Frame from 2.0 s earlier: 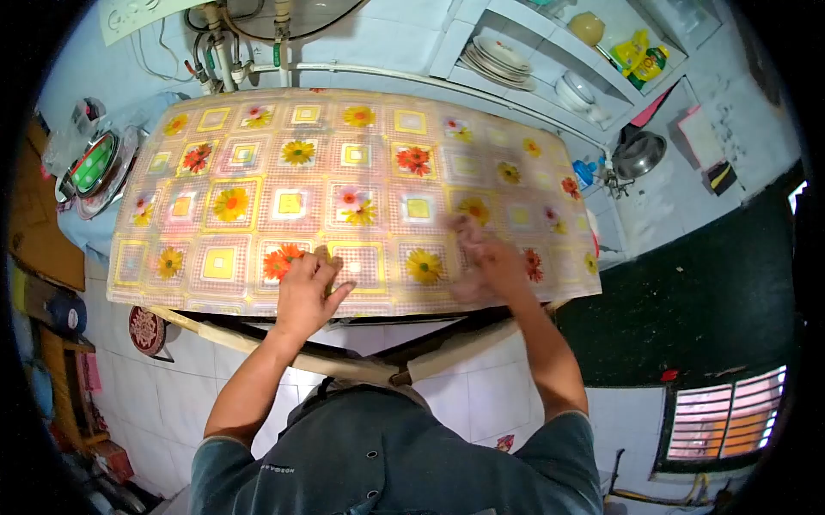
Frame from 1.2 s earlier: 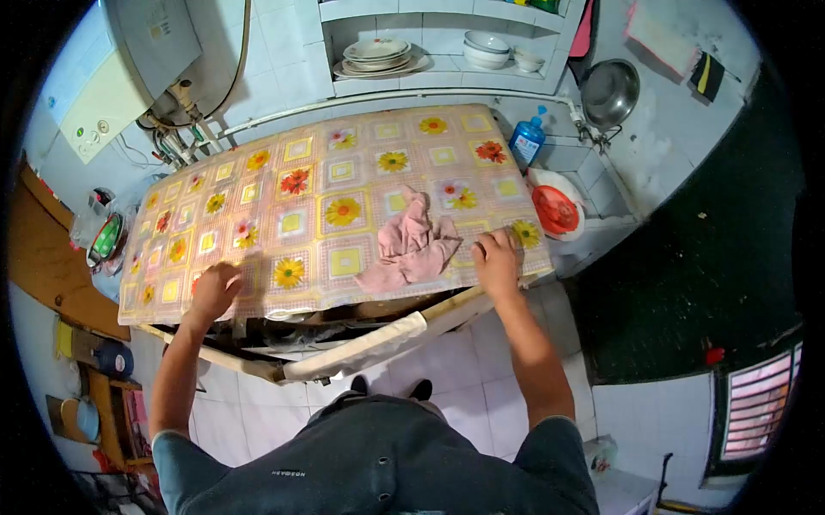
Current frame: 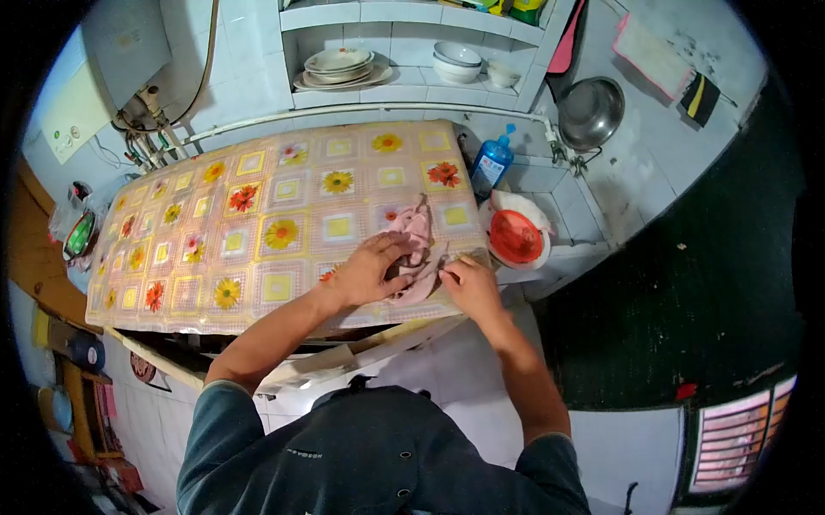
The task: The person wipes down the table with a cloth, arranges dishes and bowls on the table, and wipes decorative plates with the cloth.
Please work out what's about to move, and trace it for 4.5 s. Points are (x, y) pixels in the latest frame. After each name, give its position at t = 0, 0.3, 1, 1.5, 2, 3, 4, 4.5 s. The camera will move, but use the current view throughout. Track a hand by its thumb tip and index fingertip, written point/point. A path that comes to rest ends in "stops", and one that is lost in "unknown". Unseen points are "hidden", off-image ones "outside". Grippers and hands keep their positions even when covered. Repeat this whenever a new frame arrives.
pink cloth: (412, 255) (416, 249) (449, 224) (436, 140) (442, 208) (425, 191) (389, 244) (390, 249)
left hand: (403, 285)/(413, 245) (421, 272)/(425, 247) (470, 241)/(474, 207) (458, 141)/(450, 123) (457, 229)/(461, 198) (434, 218)/(439, 191) (408, 259)/(413, 226) (400, 266)/(394, 226)

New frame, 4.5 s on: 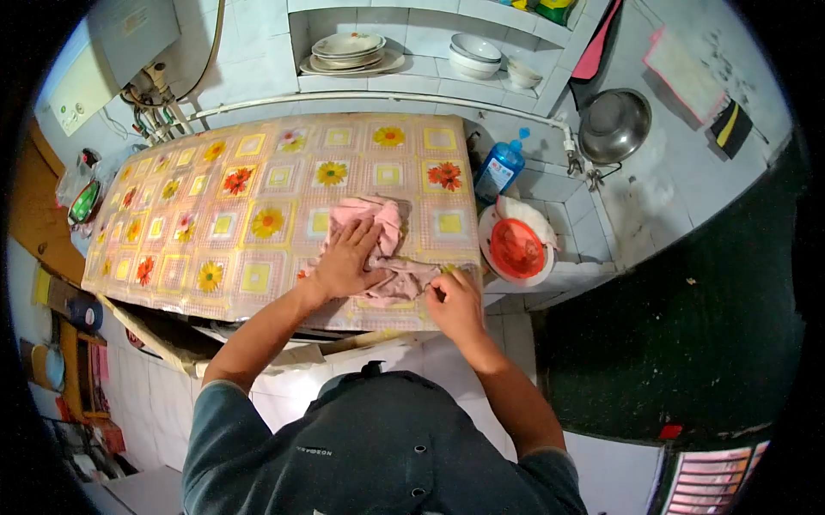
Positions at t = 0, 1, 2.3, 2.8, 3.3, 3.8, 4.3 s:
pink cloth: (374, 251) (402, 229) (444, 288) (422, 265) (417, 283) (414, 290) (475, 257)
left hand: (381, 271)/(380, 228) (396, 204)/(417, 219) (461, 325)/(472, 295) (434, 286)/(438, 254) (382, 247)/(392, 236) stops
right hand: (431, 288)/(437, 287) (455, 219)/(454, 206) (449, 224)/(455, 210) (455, 224)/(455, 213) (452, 223)/(457, 213) (408, 303)/(409, 269) (499, 235)/(501, 213)

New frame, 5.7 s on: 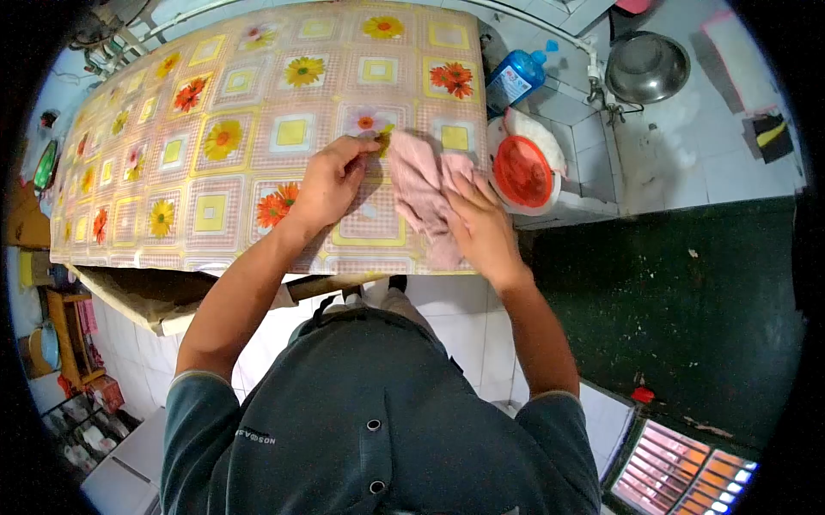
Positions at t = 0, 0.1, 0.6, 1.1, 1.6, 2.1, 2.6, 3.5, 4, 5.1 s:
pink cloth: (433, 198) (445, 220) (422, 224) (387, 227) (335, 243) (410, 209) (418, 221) stops
white dishcloth with pink trim: (536, 136) (536, 136) (536, 136) (536, 136) (536, 136) (536, 136) (536, 136) (535, 136) (570, 129) (615, 157)
left hand: (360, 164)/(377, 147) (356, 163)/(371, 146) (359, 163)/(373, 146) (358, 164)/(373, 148) (357, 161)/(367, 149) (352, 160)/(363, 151) (355, 168)/(368, 159) (536, 247)/(540, 238) (580, 212)/(581, 205) (625, 148)/(621, 142)
right hand: (449, 216)/(447, 187) (464, 243)/(463, 220) (442, 253)/(435, 232) (405, 254)/(386, 238) (359, 272)/(344, 254) (433, 213)/(428, 195) (503, 246)/(511, 225) (556, 154)/(566, 137) (589, 132)/(586, 127) (641, 172)/(636, 146)

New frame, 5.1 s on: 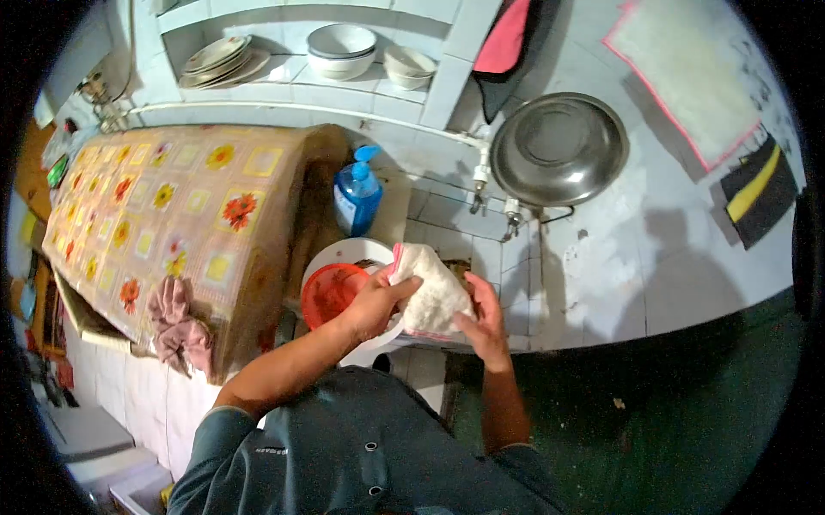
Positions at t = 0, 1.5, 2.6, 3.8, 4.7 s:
white dishcloth with pink trim: (429, 291) (464, 217) stops
red plastic basket: (334, 296) (357, 303) (79, 255) (74, 265) (74, 265)
white plate with panda design: (355, 256) (355, 256) (355, 256) (340, 281) (344, 282)
left hand: (419, 281)/(426, 272) (324, 312)/(316, 303) (79, 284)/(80, 285) (279, 322)/(275, 307) (306, 312)/(300, 304)
right hand: (451, 314)/(465, 274) (400, 295)/(404, 286) (423, 304)/(435, 298) (397, 293)/(407, 288) (396, 290)/(396, 284)

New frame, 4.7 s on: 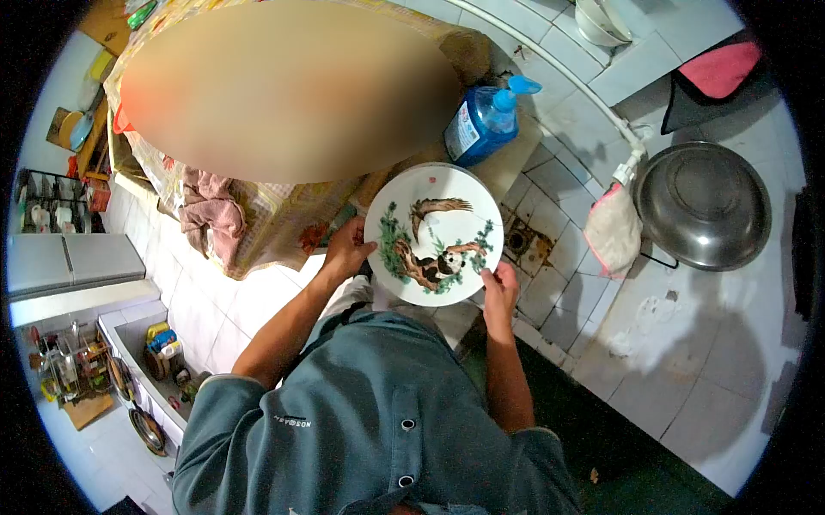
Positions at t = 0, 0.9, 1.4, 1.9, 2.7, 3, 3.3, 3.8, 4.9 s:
white plate with panda design: (433, 234) (331, 224) (114, 146) (135, 64) (211, 16) (218, 17) (221, 18) stops
left hand: (373, 243)/(371, 231) (259, 231)/(266, 203) (99, 130)/(116, 119) (120, 71)/(129, 71) (197, 26)/(200, 29) (202, 28)/(205, 30) stops
right hand: (485, 270)/(488, 263) (466, 291)/(479, 242) (173, 210)/(204, 151) (152, 80)/(173, 51) (223, 21)/(234, 11) (230, 21)/(238, 13) (234, 24)/(241, 19) stops

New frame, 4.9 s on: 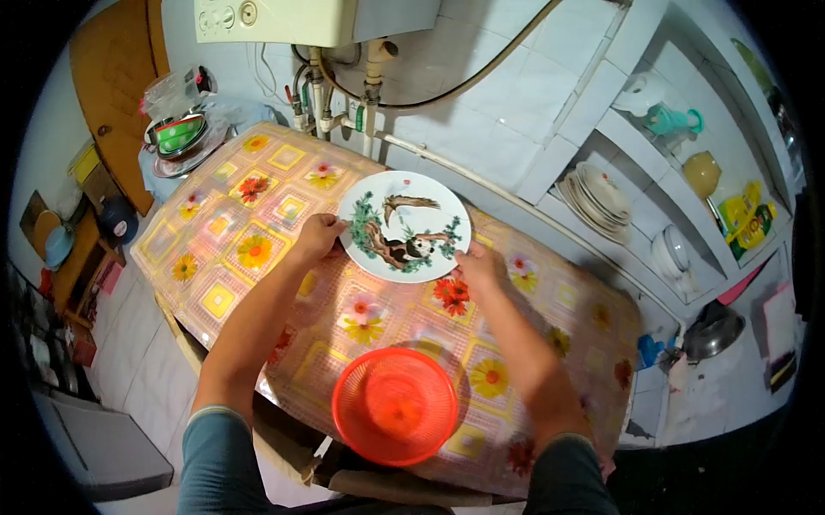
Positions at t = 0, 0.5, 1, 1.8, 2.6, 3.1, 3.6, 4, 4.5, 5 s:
plate with pink pig design: (617, 402) (617, 402) (617, 402) (617, 402) (620, 406) (607, 403) (627, 407) (669, 408) (691, 382) (667, 393)
left hand: (344, 222)/(346, 232) (339, 214)/(341, 226) (416, 231)/(412, 224) (601, 447)/(596, 442) (583, 419)/(575, 416) (554, 416)/(550, 411) (586, 421)/(583, 417) (632, 417)/(630, 413) (665, 375)/(660, 367) (627, 390)/(621, 381)
right hand: (456, 251)/(454, 240) (469, 281)/(471, 271) (639, 438)/(636, 426) (613, 456)/(609, 456) (623, 397)/(622, 393) (621, 396)/(619, 393) (629, 402)/(626, 397) (665, 402)/(661, 396) (699, 364)/(694, 357) (677, 368)/(671, 361)

